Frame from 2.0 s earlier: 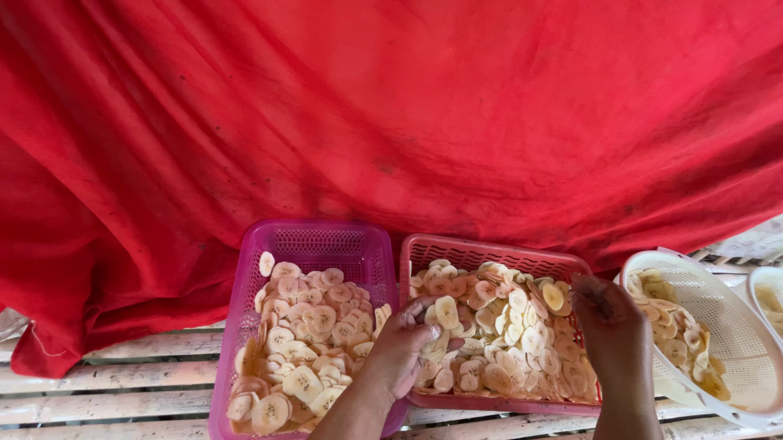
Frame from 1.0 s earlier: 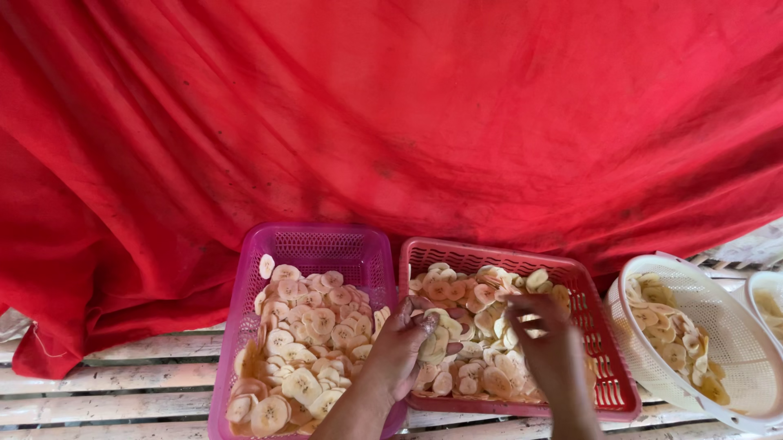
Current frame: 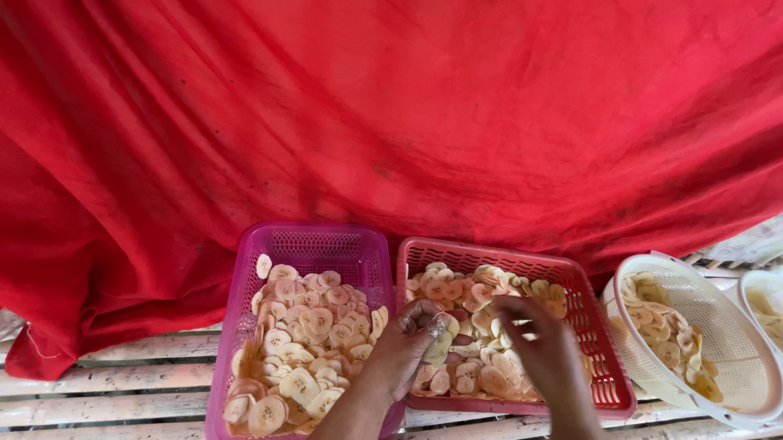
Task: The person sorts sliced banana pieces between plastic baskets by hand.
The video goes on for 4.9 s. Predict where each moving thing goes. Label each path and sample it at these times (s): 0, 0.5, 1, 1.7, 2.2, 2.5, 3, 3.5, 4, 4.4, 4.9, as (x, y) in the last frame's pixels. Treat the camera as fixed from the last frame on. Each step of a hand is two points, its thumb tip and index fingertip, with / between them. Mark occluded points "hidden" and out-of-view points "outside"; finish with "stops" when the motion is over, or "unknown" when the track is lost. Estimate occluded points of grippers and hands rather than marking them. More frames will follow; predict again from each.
handful of banana slices: (440, 337) (433, 340) (436, 335) (456, 334) (443, 325) (443, 326) (440, 330) (434, 326) (452, 319) (457, 305) (485, 290)
left hand: (441, 317)/(444, 318) (430, 311)/(442, 313) (436, 350)/(433, 293) (446, 327)/(451, 322) (436, 316)/(436, 314) (442, 315)/(442, 316) (445, 317)/(449, 315) (428, 326)/(430, 289) (451, 340)/(444, 297) (439, 320)/(443, 305) (429, 321)/(439, 299)
right hand: (503, 322)/(499, 306) (523, 317)/(525, 306) (447, 347)/(449, 320) (476, 333)/(471, 319) (523, 320)/(526, 306) (512, 313)/(514, 302) (450, 316)/(449, 304) (461, 326)/(463, 311) (473, 317)/(471, 308) (481, 310)/(478, 301) (511, 303)/(509, 295)

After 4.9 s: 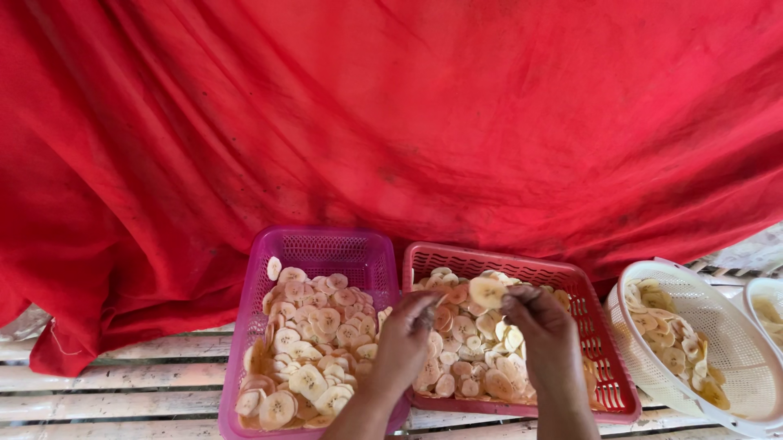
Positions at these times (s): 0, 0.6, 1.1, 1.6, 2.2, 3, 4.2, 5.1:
clump of banana slices: hidden (328, 317) (326, 319) (395, 314) (412, 313) (442, 312) (456, 327) (456, 333)
left hand: (433, 322)/(442, 301) (332, 308)/(319, 290) (332, 331)/(330, 302) (381, 309)/(385, 291) (393, 308)/(403, 285) (420, 305)/(434, 282) (448, 324)/(456, 300) (435, 315)/(454, 301)
right hand: (512, 305)/(510, 296) (516, 311)/(514, 297) (479, 324)/(475, 314) (411, 336)/(422, 304) (491, 325)/(494, 314) (511, 316)/(514, 312) (532, 299)/(540, 286) (475, 321)/(476, 301)

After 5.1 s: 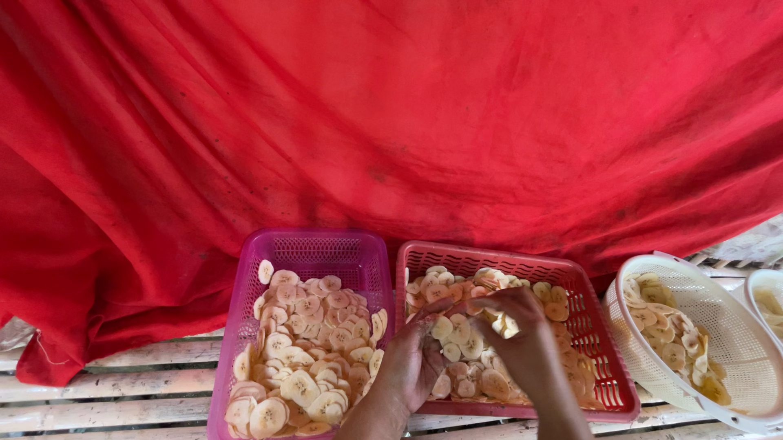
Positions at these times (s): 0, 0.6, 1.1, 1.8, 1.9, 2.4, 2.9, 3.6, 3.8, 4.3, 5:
clump of banana slices: (453, 335) (453, 335) (451, 338) (455, 348) (456, 350) (455, 329) (453, 339) (453, 340) (451, 342) (455, 340) hidden
left hand: (431, 317)/(450, 302) (431, 317)/(450, 310) (429, 318)/(451, 304) (445, 337)/(444, 294) (445, 338)/(442, 295) (446, 337)/(427, 285) (454, 333)/(453, 302) (450, 332)/(452, 303) (448, 336)/(447, 300) (451, 337)/(441, 295) (486, 357)/(489, 334)
right hand: (471, 322)/(472, 302) (449, 340)/(452, 311) (452, 341)/(457, 325) (459, 333)/(461, 316) (461, 334)/(461, 320) (474, 337)/(472, 321) (502, 321)/(499, 307) (471, 326)/(469, 306) (523, 312)/(522, 296) (466, 335)/(461, 320) (566, 318)/(566, 306)

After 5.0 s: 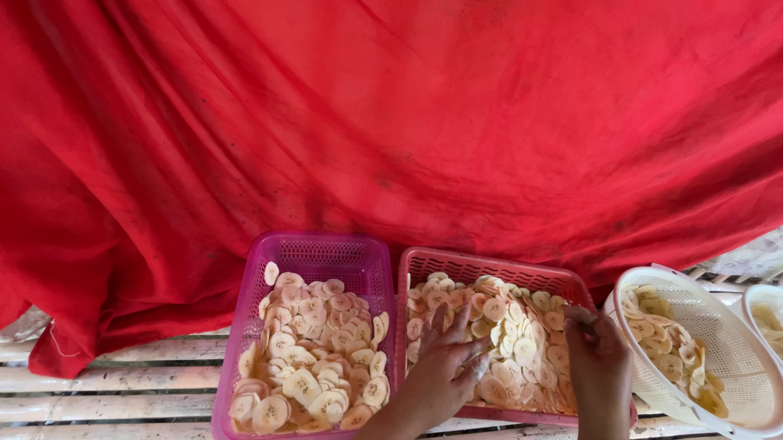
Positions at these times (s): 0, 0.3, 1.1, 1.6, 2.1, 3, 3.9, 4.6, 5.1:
bunch of banana slices: hidden hidden (338, 278) (333, 287) (384, 322) (384, 328) (388, 307) (408, 325) (416, 334)
left hand: (490, 360)/(493, 338) (333, 319)/(363, 283) (339, 277)/(344, 281) (314, 263)/(332, 263) (369, 309)/(386, 299) (359, 314)/(377, 306) (366, 301)/(379, 289) (402, 341)/(402, 291) (409, 340)/(420, 314)
right hand: (570, 324)/(570, 312) (566, 330)/(566, 317) (553, 332)/(553, 319) (465, 326)/(461, 316) (387, 326)/(387, 303) (407, 311)/(407, 301) (415, 331)/(418, 316) (463, 328)/(456, 309) (455, 320)/(447, 302)

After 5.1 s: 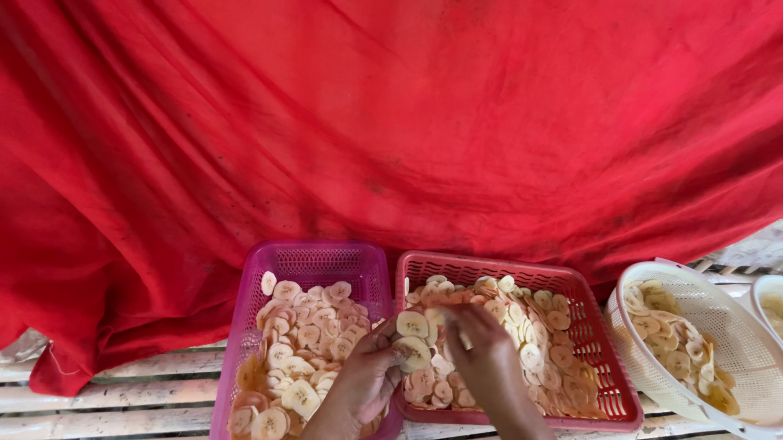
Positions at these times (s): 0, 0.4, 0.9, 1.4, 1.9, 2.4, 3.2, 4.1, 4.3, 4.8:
bunch of banana slices: (412, 340) (408, 345) (406, 346) (411, 354) (410, 334) (418, 334) (435, 337) (506, 321) hidden hidden
left hand: (406, 347)/(416, 319) (394, 330)/(409, 321) (396, 331)/(412, 320) (401, 347)/(408, 308) (400, 339)/(397, 303) (407, 342)/(404, 304) (413, 343)/(412, 316) (377, 299)/(381, 285) (369, 307)/(363, 304) (379, 331)/(375, 312)
right hand: (449, 325)/(440, 307) (436, 341)/(436, 321) (518, 314)/(524, 303) (460, 328)/(464, 315) (422, 357)/(418, 332) (439, 335)/(434, 323) (445, 330)/(442, 325) (524, 324)/(515, 310) (558, 316)/(551, 311) (480, 330)/(474, 319)

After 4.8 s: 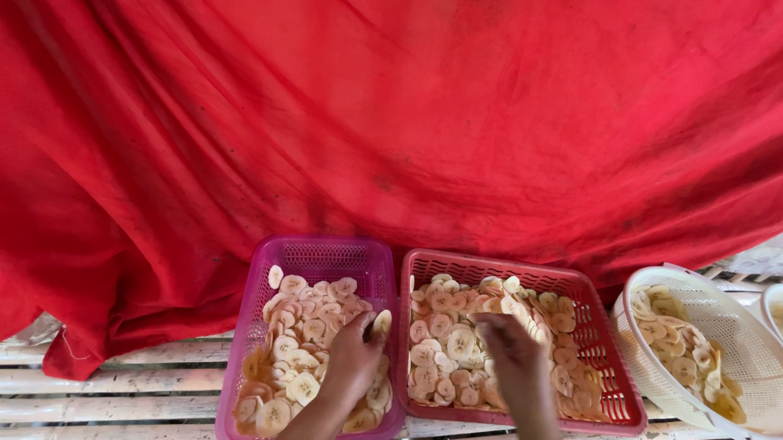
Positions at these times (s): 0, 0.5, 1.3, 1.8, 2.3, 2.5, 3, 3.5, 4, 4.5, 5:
small stack of banana slices: (380, 325) (415, 324) (450, 328) (460, 335) (457, 337) (462, 341) (481, 333) (480, 333) hidden hidden hidden
left hand: (385, 327)/(381, 308) (409, 346)/(410, 313) (428, 335)/(437, 323) (442, 336)/(453, 329) (436, 334)/(445, 327) (445, 336)/(454, 329) (422, 322)/(427, 318) (385, 307)/(393, 295) (349, 311)/(351, 295) (359, 325)/(359, 283) (362, 344)/(361, 333)
right hand: (485, 330)/(479, 320) (426, 329)/(422, 311) (475, 341)/(471, 323) (461, 340)/(463, 314) (488, 329)/(486, 316) (476, 338)/(476, 311) (483, 336)/(483, 318) (483, 335)/(478, 311) (498, 340)/(493, 320) (489, 339)/(483, 324) (472, 346)/(466, 333)

